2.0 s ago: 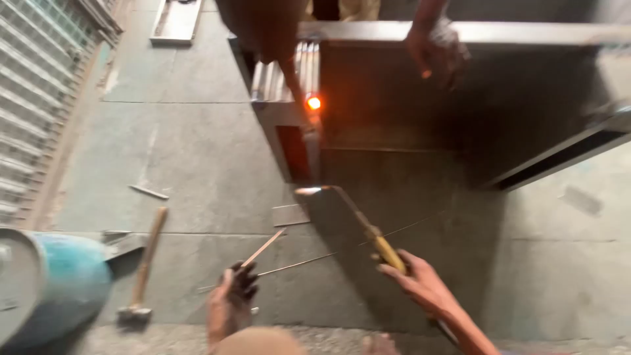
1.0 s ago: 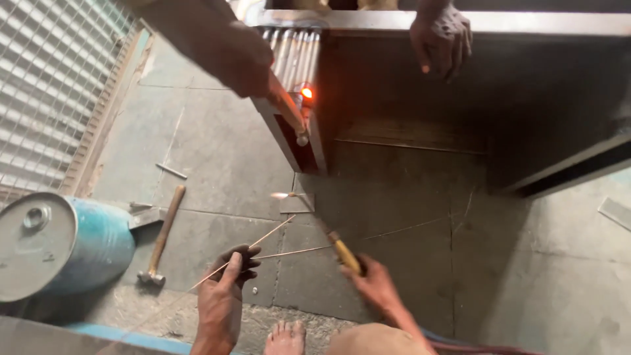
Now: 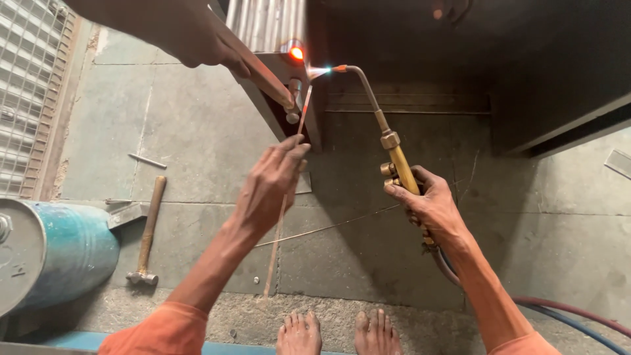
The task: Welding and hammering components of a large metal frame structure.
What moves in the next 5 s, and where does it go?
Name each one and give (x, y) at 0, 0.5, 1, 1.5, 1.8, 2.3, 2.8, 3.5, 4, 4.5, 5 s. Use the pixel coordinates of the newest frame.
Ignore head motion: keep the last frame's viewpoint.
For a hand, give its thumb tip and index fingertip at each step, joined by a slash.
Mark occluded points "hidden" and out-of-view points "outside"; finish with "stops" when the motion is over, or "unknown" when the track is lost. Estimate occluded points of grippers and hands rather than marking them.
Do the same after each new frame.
brass gas welding torch: (389, 140) (383, 143) stops
thin copper filler rod: (287, 189) (311, 195) stops
left hand: (301, 163)/(304, 146) (321, 163)/(315, 140) stops

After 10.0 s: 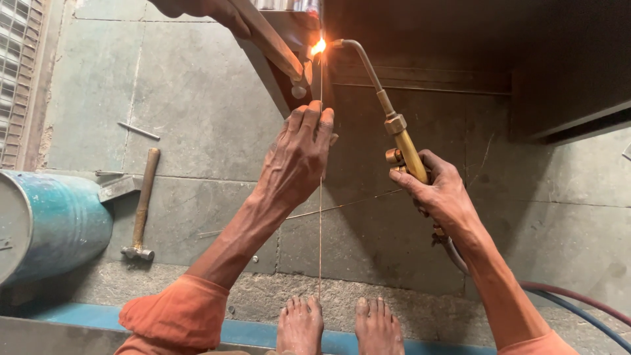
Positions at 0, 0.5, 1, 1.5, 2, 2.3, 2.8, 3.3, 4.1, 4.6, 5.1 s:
brass gas welding torch: (395, 124) (396, 123) (397, 123) (395, 125) (416, 118) (403, 120) stops
right hand: (392, 173)/(400, 172) (393, 173)/(400, 170) (393, 172)/(401, 171) (393, 175)/(401, 173) (418, 152)/(423, 137) (406, 153)/(409, 146) (403, 153)/(410, 147) stops

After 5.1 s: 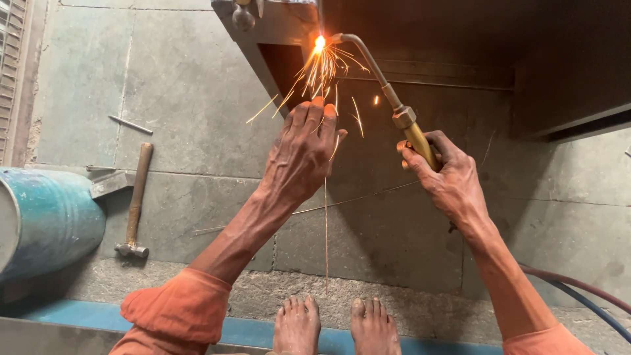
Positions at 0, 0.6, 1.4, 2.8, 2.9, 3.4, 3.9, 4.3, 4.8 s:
brass gas welding torch: (403, 117) (403, 117) (406, 115) (405, 116) (404, 117) (404, 114) (404, 116) (403, 117) (432, 108)
thin copper filler rod: (325, 169) (326, 169) (326, 168) (237, 195) (220, 208) (215, 208) (207, 208) (204, 209) (223, 183)
left hand: (343, 133)/(328, 106) (344, 134)/(329, 105) (345, 132)/(330, 106) (273, 138)/(287, 139) (260, 135)/(280, 137) (255, 133)/(275, 134) (253, 129)/(274, 132) stops
right hand: (403, 152)/(410, 145) (405, 152)/(414, 145) (407, 149)/(416, 147) (404, 151)/(409, 148) (403, 150)/(407, 149) (402, 148)/(408, 147) (401, 149)/(407, 149) (401, 150)/(409, 148) (421, 144)/(423, 144)

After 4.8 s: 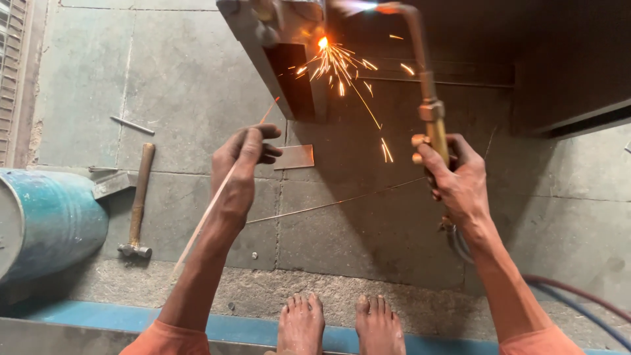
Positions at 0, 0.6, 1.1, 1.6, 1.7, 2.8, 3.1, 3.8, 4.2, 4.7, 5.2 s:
brass gas welding torch: (431, 110) (409, 122) stops
thin copper filler rod: (223, 187) (324, 168) (326, 168) (328, 170) (328, 170) (250, 166) (224, 210) (216, 225) (214, 230) stops
left hand: (249, 132)/(270, 132) (339, 126)/(333, 101) (341, 123)/(332, 101) (344, 122)/(333, 101) (343, 121)/(332, 101) (268, 88)/(277, 82) (269, 132)/(280, 130) (265, 146)/(278, 151) (267, 149)/(280, 153) (264, 147)/(277, 153) (257, 145)/(271, 150)
right hand: (420, 146)/(422, 146) (396, 167)/(401, 158) (394, 166)/(400, 160) (393, 165)/(399, 159) (394, 165)/(401, 159) (396, 165)/(403, 159) (395, 162)/(402, 155) (394, 163)/(404, 157) stops

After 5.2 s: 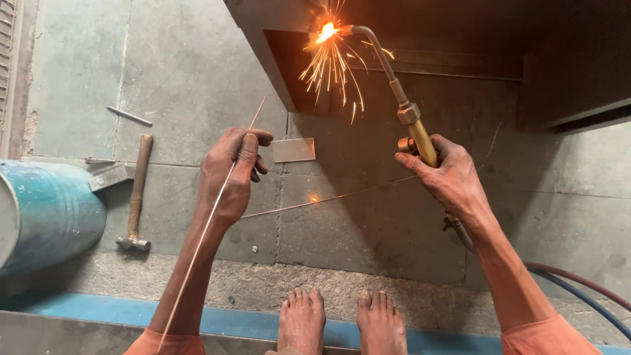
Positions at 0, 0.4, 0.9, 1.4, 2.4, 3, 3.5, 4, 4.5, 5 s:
brass gas welding torch: (409, 113) (411, 114) (393, 153) (363, 200) (362, 141) (229, 60) outside outside outside outside
thin copper filler rod: (208, 222) (205, 222) (204, 245) (193, 332) (165, 194) (204, 124) (218, 127) (217, 117) (235, 116) (241, 118)
left hand: (256, 137)/(270, 142) (251, 135)/(265, 142) (247, 165)/(267, 158) (237, 267)/(267, 258) (170, 181)/(178, 185) (206, 95)/(215, 99) (221, 104)/(229, 102) (219, 89)/(226, 90) (234, 90)/(243, 87) (239, 91)/(250, 89)
right hand: (398, 158)/(410, 152) (399, 157)/(411, 151) (399, 188)/(407, 161) (382, 236)/(379, 203) (409, 218)/(381, 156) (254, 124)/(219, 70) unknown

